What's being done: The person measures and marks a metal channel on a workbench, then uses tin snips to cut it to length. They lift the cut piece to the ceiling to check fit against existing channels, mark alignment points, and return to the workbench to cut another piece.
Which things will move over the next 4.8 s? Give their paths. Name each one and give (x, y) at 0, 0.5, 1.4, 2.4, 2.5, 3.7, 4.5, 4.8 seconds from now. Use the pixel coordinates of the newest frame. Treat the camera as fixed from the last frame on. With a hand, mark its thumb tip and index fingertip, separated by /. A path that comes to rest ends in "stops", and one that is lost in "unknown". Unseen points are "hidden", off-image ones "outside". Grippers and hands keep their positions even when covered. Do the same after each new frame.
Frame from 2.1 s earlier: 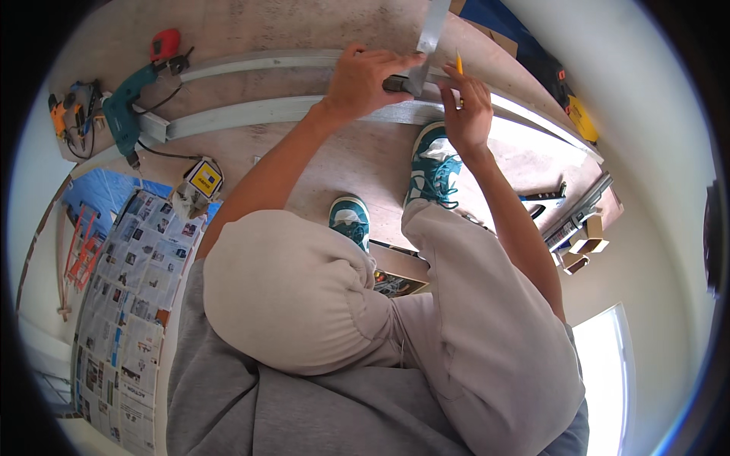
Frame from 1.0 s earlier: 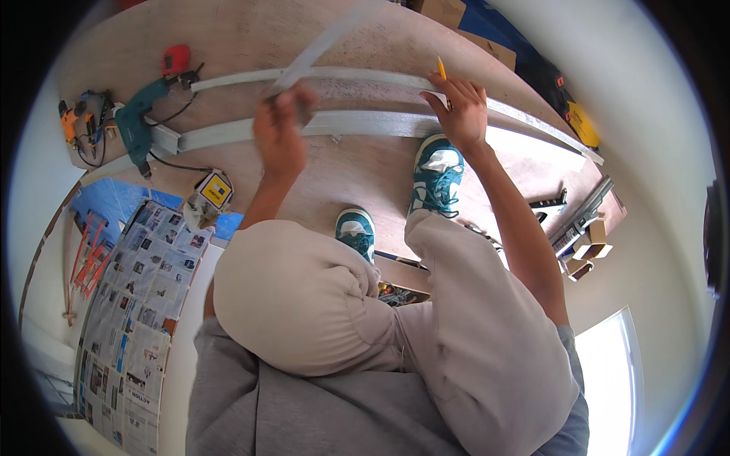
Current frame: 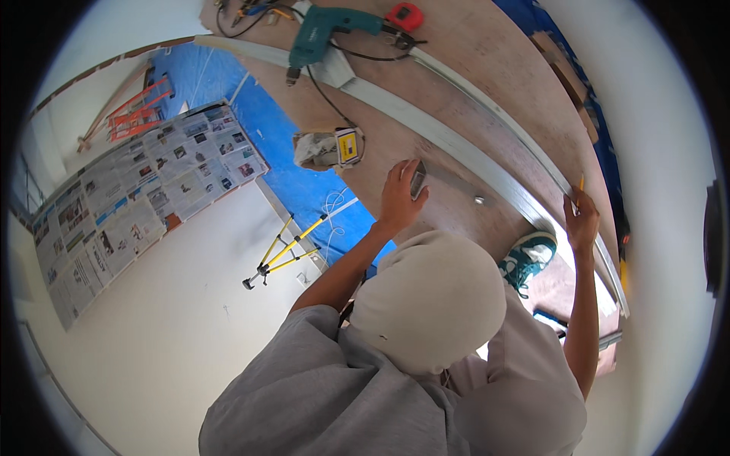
yellow pencil: (581, 185) (579, 187) hidden hidden hidden (546, 168) stops
long silver metal channel: (532, 146) (521, 134) (569, 187) (548, 178) (541, 177) (572, 166) (555, 164) (544, 159)
yellow and black tin snips: (509, 321) (509, 321) (509, 321) (502, 335) (507, 332) (552, 237) (544, 233) (540, 227)
left hand: (424, 188)/(415, 159) (369, 121)/(351, 106) (506, 153)/(527, 131) (498, 150)/(514, 125) (498, 157)/(512, 133) (537, 170)/(517, 139) (511, 174)/(484, 146) (505, 174)/(475, 149)
right hand: (567, 198)/(573, 188) (560, 199)/(573, 182) (577, 200)/(584, 185) (514, 334)/(496, 344) (519, 351)/(505, 354) (530, 267)/(555, 230) (524, 265)/(548, 223) (523, 264)/(545, 221)

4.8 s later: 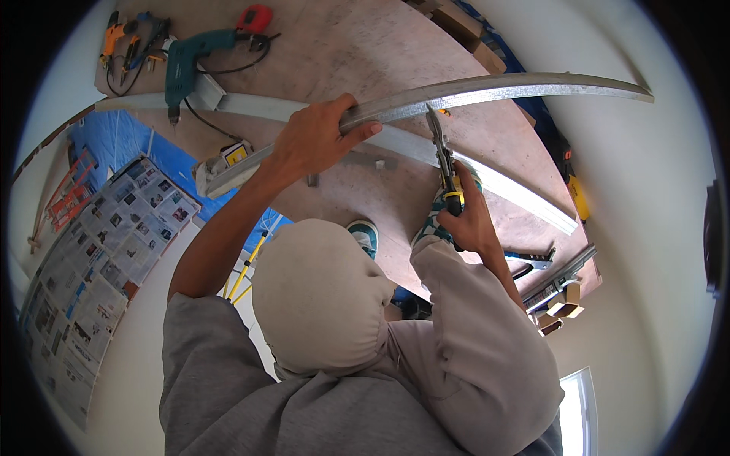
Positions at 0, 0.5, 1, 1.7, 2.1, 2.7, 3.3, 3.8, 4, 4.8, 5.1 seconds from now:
long silver metal channel: (424, 99) (418, 101) (400, 105) (374, 121) stops
yellow and black tin snips: (447, 171) (441, 172) (429, 175) (403, 178) (401, 180) (402, 180) (401, 181) stops
left hand: (381, 130)/(349, 118) (375, 135)/(346, 124) (360, 141)/(338, 133) (342, 148)/(329, 145) (342, 148)/(330, 141) (417, 239)/(412, 192) (432, 243)/(426, 189) (430, 240)/(420, 190) stops
right hand: (444, 214)/(456, 163) (439, 217)/(449, 165) (429, 212)/(438, 169) (410, 207)/(416, 177) (404, 208)/(415, 184) (403, 209)/(414, 181) (401, 208)/(411, 186) (398, 206)/(409, 190) stops

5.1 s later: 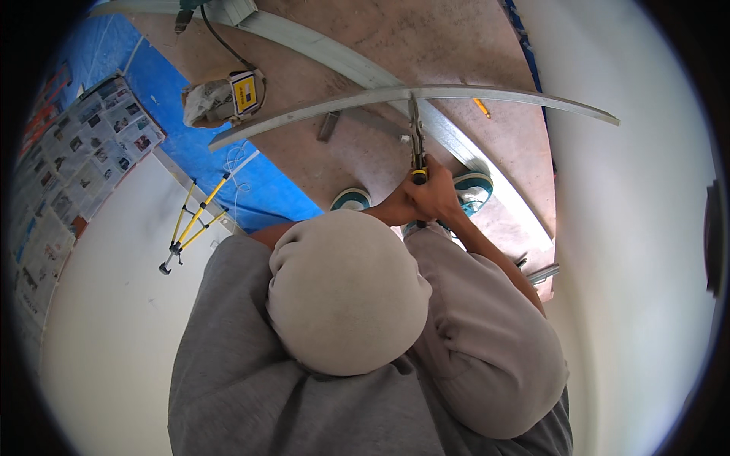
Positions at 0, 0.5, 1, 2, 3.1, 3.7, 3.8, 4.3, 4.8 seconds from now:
left hand: (435, 224)/(433, 178) (433, 221)/(433, 175) (431, 214)/(426, 168) (368, 101)/(384, 88) (370, 106)/(384, 93) (371, 105)/(383, 96) (372, 105)/(384, 96) (370, 104)/(384, 93) (369, 100)/(379, 90)

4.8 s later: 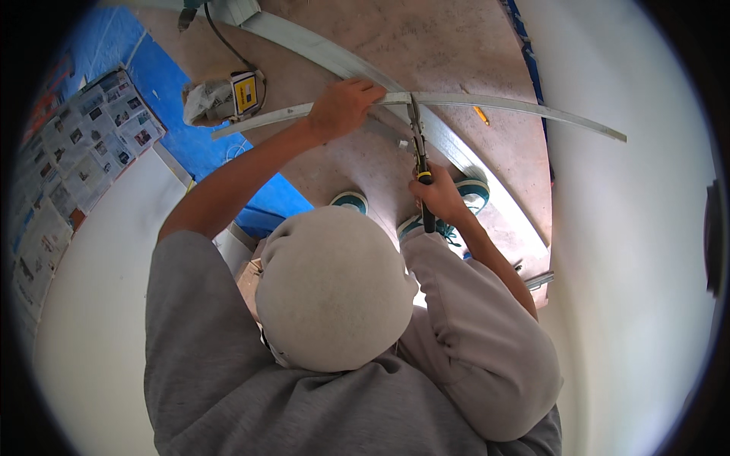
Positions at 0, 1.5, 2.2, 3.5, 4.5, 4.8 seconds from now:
long silver metal channel: (411, 98) (407, 91) (408, 103) (403, 88) (394, 87) (394, 87)
yellow and black tin snips: (422, 161) (419, 159) (418, 165) (412, 157) (405, 156) (403, 155)
left hand: (369, 104)/(379, 95) (379, 105)/(371, 98) (362, 113)/(367, 100) (383, 100)/(367, 94) (380, 124)/(352, 107) (397, 191)/(394, 179)
right hand: (411, 186)/(417, 180) (413, 189)/(420, 167) (409, 186)/(418, 162) (401, 182)/(411, 178) (393, 178)/(406, 172) (391, 178)/(406, 169)

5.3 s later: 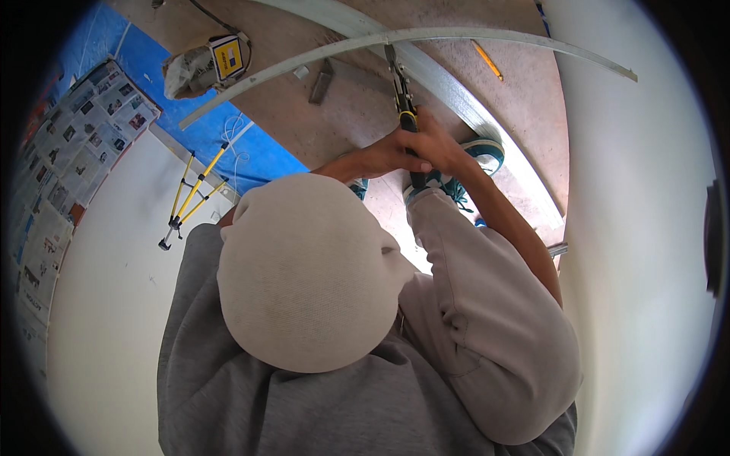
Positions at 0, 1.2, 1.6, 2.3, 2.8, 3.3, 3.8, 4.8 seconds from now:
long silver metal channel: (388, 38) (379, 35) (380, 30) (384, 27) (383, 20) (385, 25) (387, 26) (370, 39)
yellow and black tin snips: (406, 108) (397, 105) (398, 100) (400, 102) (410, 99) (409, 103) (414, 100) (532, 145)
left hand: (425, 171)/(432, 152) (422, 167)/(432, 155) (422, 157)/(427, 151) (404, 142)/(390, 112) (330, 38)/(332, 26) (334, 41)/(333, 34) (336, 40)/(337, 29) (257, 99)/(277, 47)
right hand: (392, 136)/(411, 128) (388, 134)/(407, 127) (387, 130)/(397, 127) (389, 129)/(403, 124) (402, 126)/(413, 124) (399, 129)/(409, 128) (409, 129)/(407, 129) (536, 131)/(601, 79)

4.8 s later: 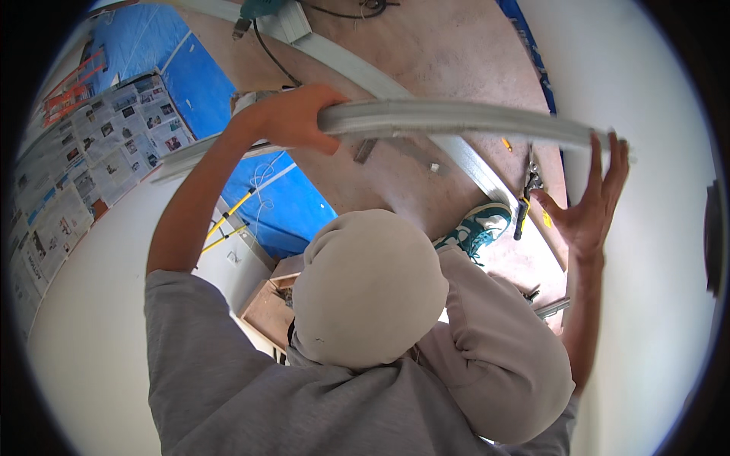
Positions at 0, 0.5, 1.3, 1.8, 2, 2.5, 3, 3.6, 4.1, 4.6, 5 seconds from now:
long silver metal channel: (416, 115) (412, 142) (459, 85) (478, 84) (475, 114) (499, 91) (518, 159) (504, 136) (503, 128) (524, 138) (516, 135)
left hand: (327, 148)/(342, 108) (336, 141)/(312, 146) (418, 96)/(369, 90) (446, 91)/(413, 93) (418, 125)/(397, 103) (362, 68)/(403, 14) (438, 79)/(454, 77) (468, 83)/(496, 80) (460, 68)/(485, 62) (502, 88)/(520, 85) (485, 59)/(510, 61)
right hand: (535, 189)/(583, 140) (530, 178)/(540, 179) (534, 157)/(558, 192) (539, 160)/(558, 176) (557, 199)/(571, 202) (593, 227)/(615, 174) (608, 234)/(609, 202) (609, 240)/(608, 207) (608, 226)/(607, 193) (616, 226)/(617, 200) (612, 238)/(615, 216)

